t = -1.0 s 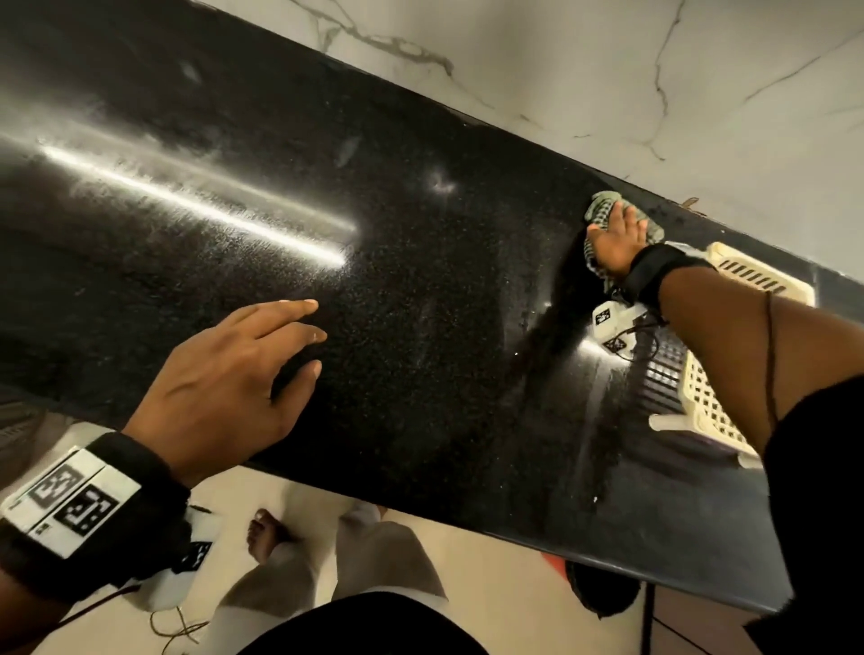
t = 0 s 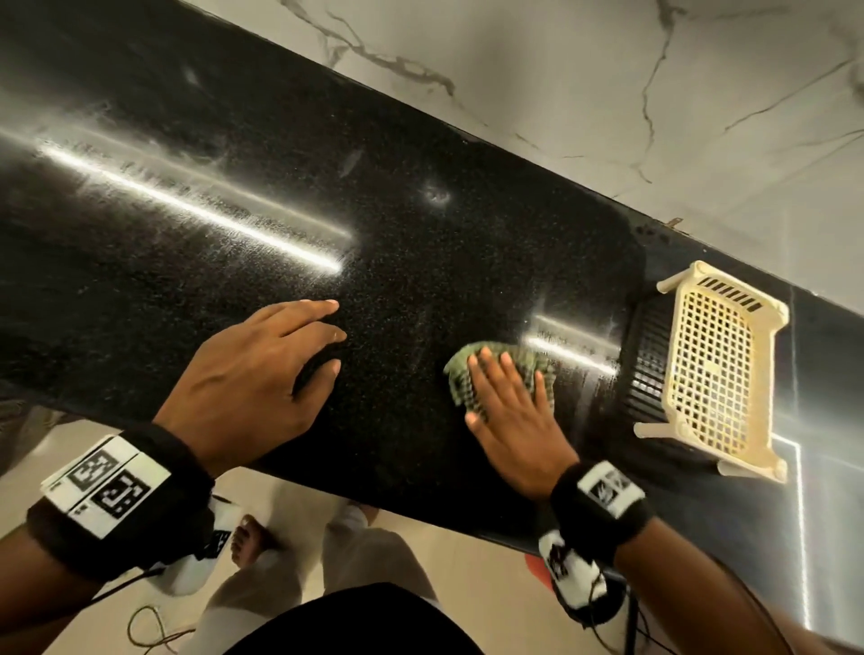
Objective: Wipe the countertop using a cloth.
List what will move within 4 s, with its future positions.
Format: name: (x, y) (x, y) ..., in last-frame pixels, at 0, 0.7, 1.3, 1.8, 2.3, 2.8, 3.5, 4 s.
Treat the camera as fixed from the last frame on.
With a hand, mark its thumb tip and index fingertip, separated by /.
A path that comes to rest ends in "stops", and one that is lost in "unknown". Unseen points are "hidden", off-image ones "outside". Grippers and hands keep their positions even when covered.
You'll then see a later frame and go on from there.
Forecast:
green checkered cloth: (497, 375) (525, 253) (332, 390) (260, 404) (182, 459) (248, 517) outside outside
left hand: (329, 369)/(337, 341) (248, 392)/(257, 360) (171, 418)/(181, 380) (87, 439)/(103, 393) outside/(2, 408) (66, 502)/(118, 445) outside/(496, 614) outside/(664, 599)
right hand: (471, 414)/(473, 361) (487, 264)/(506, 231) (305, 438)/(297, 378) (244, 476)/(219, 397) (203, 455)/(172, 438) (297, 484)/(271, 433) outside outside

